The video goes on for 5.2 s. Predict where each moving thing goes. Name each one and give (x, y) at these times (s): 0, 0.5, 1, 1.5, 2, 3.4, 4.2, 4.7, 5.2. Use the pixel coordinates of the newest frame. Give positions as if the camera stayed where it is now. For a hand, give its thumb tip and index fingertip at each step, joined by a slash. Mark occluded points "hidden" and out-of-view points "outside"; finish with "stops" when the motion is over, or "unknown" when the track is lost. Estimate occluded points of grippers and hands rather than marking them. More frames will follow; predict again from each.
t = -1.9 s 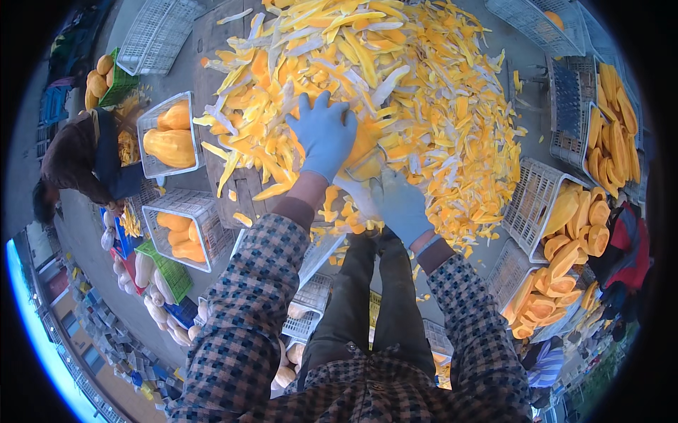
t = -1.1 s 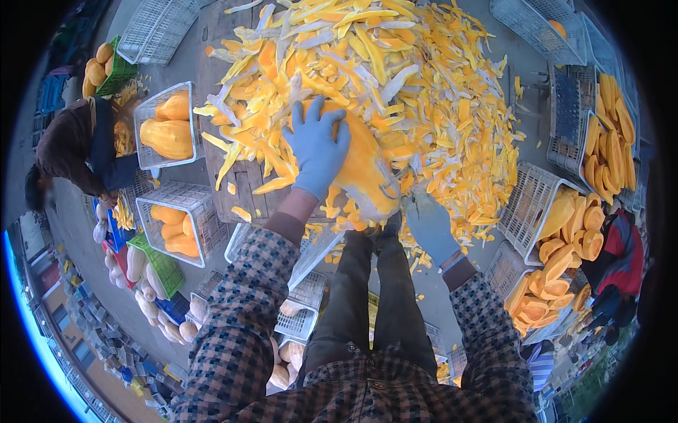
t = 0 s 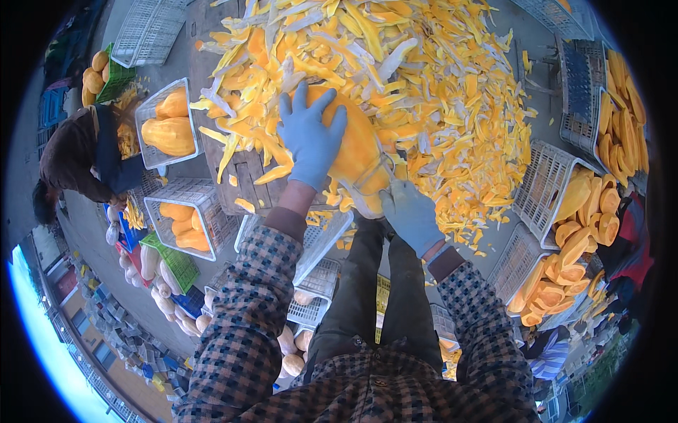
large orange squash: (343, 143) (351, 149) (354, 147) (333, 158) (323, 166) (330, 164) (344, 163) (335, 170) (323, 173)
metal peeler: (377, 174) (393, 210) (416, 217) (417, 167) (370, 183) (380, 185) (404, 213) (447, 215) (351, 180)
left hand: (342, 114)/(332, 95) (344, 114)/(331, 95) (345, 109)/(333, 91) (314, 148)/(286, 129) (315, 148)/(293, 131) (328, 134)/(314, 119) (328, 123)/(316, 109) (308, 146)/(300, 132) (315, 149)/(301, 136)
right hand: (389, 199)/(399, 196) (391, 216)/(400, 210) (420, 230)/(428, 223) (418, 188)/(419, 188) (388, 204)/(396, 195) (394, 203)/(404, 197) (422, 225)/(432, 220) (433, 223)/(441, 220) (362, 201)/(373, 195)

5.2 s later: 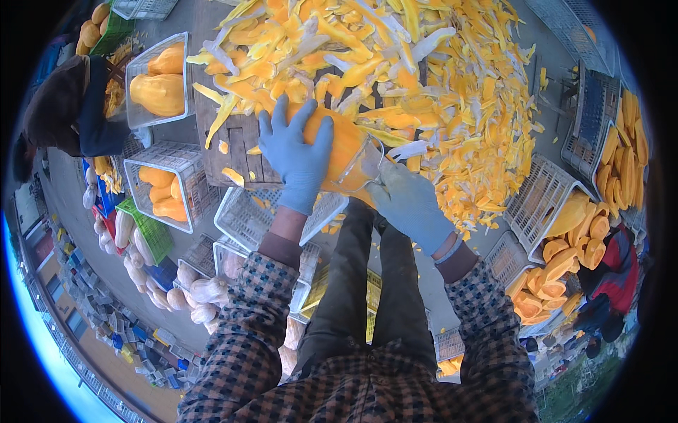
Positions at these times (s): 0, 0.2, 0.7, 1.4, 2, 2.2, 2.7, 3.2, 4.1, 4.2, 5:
large orange squash: (333, 151) (339, 158) (336, 160) (340, 159) (334, 161) (325, 172) (348, 131) stops
metal peeler: (362, 164) (430, 221) (439, 225) (397, 205) (453, 206) (414, 204) (399, 137) (400, 142) (435, 146) (370, 123) (442, 164)
left hand: (327, 123)/(314, 106) (328, 129)/(316, 109) (319, 133)/(311, 115) (331, 126)/(321, 108) (309, 134)/(299, 115) (273, 142)/(263, 135) (329, 90)/(321, 80) (333, 92)/(328, 81) stops
right hand: (372, 189)/(384, 183) (434, 225)/(445, 222) (432, 226)/(440, 217) (425, 234)/(430, 223) (439, 215)/(443, 215) (420, 200)/(412, 198) (403, 151)/(413, 144) (415, 165)/(424, 157) (440, 165)/(452, 163) (396, 147)/(408, 140) (451, 177)/(463, 171)

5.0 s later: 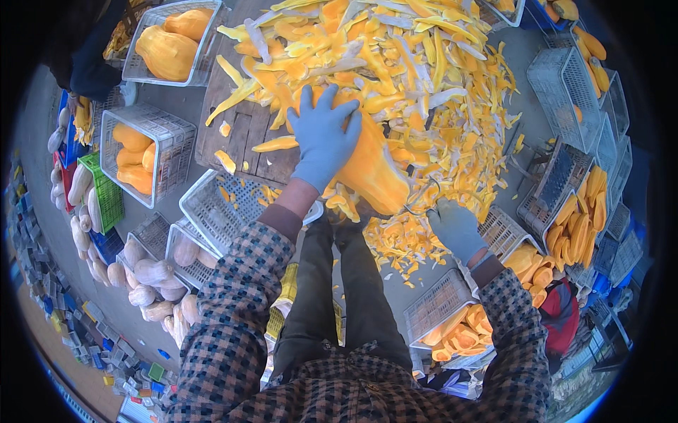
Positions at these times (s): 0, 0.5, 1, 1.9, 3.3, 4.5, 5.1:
large orange squash: (358, 154) (355, 157) (349, 160) (354, 167) stops
metal peeler: (423, 198) (427, 222) (394, 183) (397, 190) (439, 250) (381, 170) (387, 206)
left hand: (352, 116)/(353, 105) (345, 123)/(341, 108) (344, 131)/(341, 109) (358, 137)/(356, 117) (358, 138)/(356, 114) (356, 134)/(352, 112) (371, 132)/(364, 111)
right hand: (428, 210)/(438, 207) (421, 232)/(430, 229) (397, 201)/(403, 199) (402, 207)/(408, 202) (430, 245)/(433, 244) (389, 185)/(396, 179) (390, 227)/(401, 220)

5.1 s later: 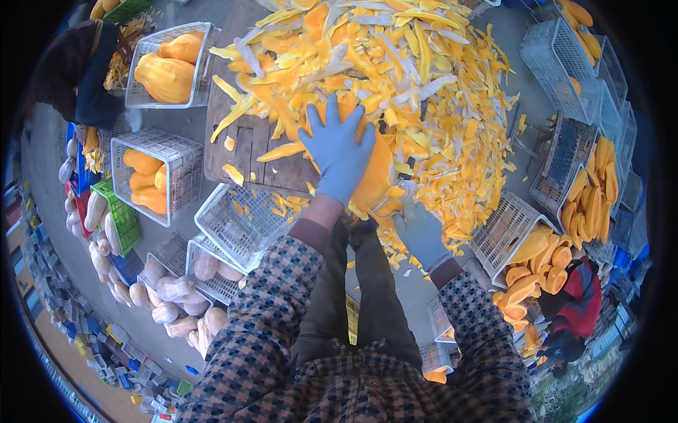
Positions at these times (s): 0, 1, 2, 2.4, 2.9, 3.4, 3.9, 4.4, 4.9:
large orange squash: (358, 164) (355, 173) (355, 179) (346, 175) (343, 175) (344, 178) (349, 179) (354, 181) (360, 188)
metal peeler: (393, 201) (410, 244) (410, 253) (395, 217) (383, 224) (391, 243) (381, 239) (421, 253) (441, 242)
left hand: (366, 129)/(357, 110) (354, 138)/(348, 121) (359, 149)/(356, 133) (347, 146)/(343, 128) (346, 150)/(346, 139) (345, 145)/(347, 133) (355, 129)/(352, 122) (354, 134)/(349, 124) (360, 157)/(359, 144)
right hand: (398, 221)/(408, 213) (413, 250)/(420, 247) (410, 251)/(419, 249) (399, 231)/(407, 232) (389, 240)/(397, 240) (386, 250)/(397, 250) (388, 252)/(397, 248) (416, 257)/(424, 257) (428, 252)/(433, 252)

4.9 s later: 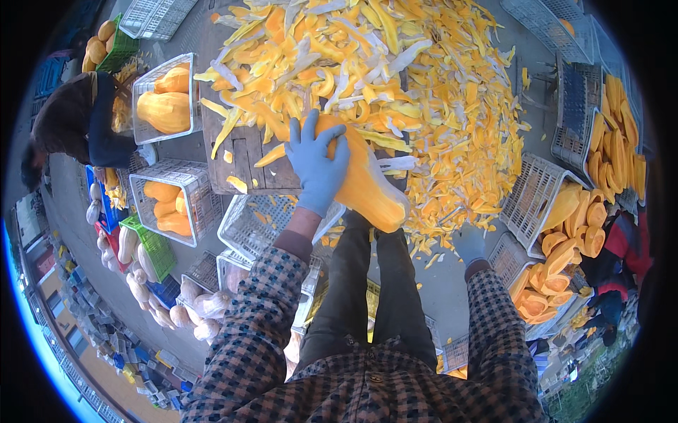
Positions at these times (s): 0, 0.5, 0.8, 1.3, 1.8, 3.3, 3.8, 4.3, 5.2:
large orange squash: (353, 172) (351, 164) (348, 163) (356, 171) (358, 173) (353, 170) (344, 148) (345, 145) (355, 148)
metal peeler: (463, 218) (420, 186) (369, 165) (418, 209) (413, 193) (416, 209) (393, 158) (404, 201) (417, 215)
left hand: (346, 142)/(342, 129) (339, 133)/(333, 116) (335, 134)/(333, 116) (352, 144)/(355, 127) (354, 143)/(352, 128) (337, 115)/(327, 109) (341, 104)/(337, 88) (347, 104)/(343, 88) (360, 106)/(355, 88)
right hand: (451, 231)/(457, 230) (425, 202)/(432, 186) (387, 179)/(390, 170) (421, 218)/(427, 211) (419, 212)/(425, 207) (409, 200)/(403, 203) (394, 178)/(400, 172) (413, 218)/(421, 209) (424, 227)/(427, 227)

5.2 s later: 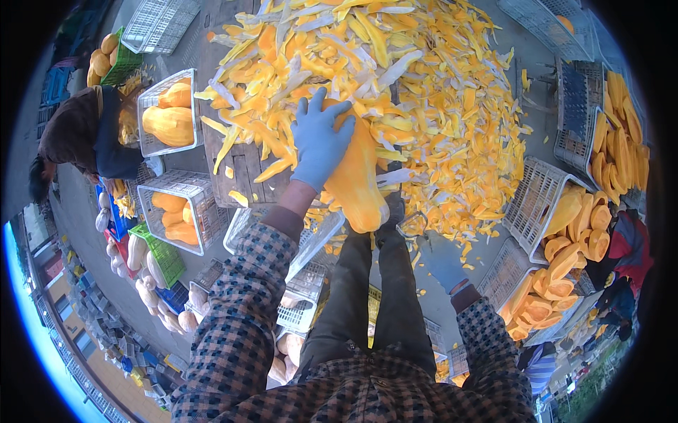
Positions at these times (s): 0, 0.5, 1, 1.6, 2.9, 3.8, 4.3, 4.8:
large orange squash: (346, 164) (340, 175) (345, 181) (342, 179) (353, 158) (347, 157) (352, 169) (354, 167)
metal peeler: (412, 226) (411, 243) (371, 236) (395, 223) (391, 125) (394, 153) (400, 200) (389, 200)
left hand: (350, 122)/(345, 105) (353, 129)/(348, 114) (355, 158)/(341, 127) (335, 139)/(312, 112) (321, 160)/(323, 151) (320, 125)/(298, 107) (348, 133)/(333, 112) (349, 132)/(335, 109)
right hand: (419, 238)/(423, 237) (414, 248)/(421, 246) (377, 254)/(387, 249) (389, 236)/(381, 239) (385, 142)/(384, 143) (405, 165)/(404, 160) (408, 208)/(418, 207) (397, 211)/(409, 206)

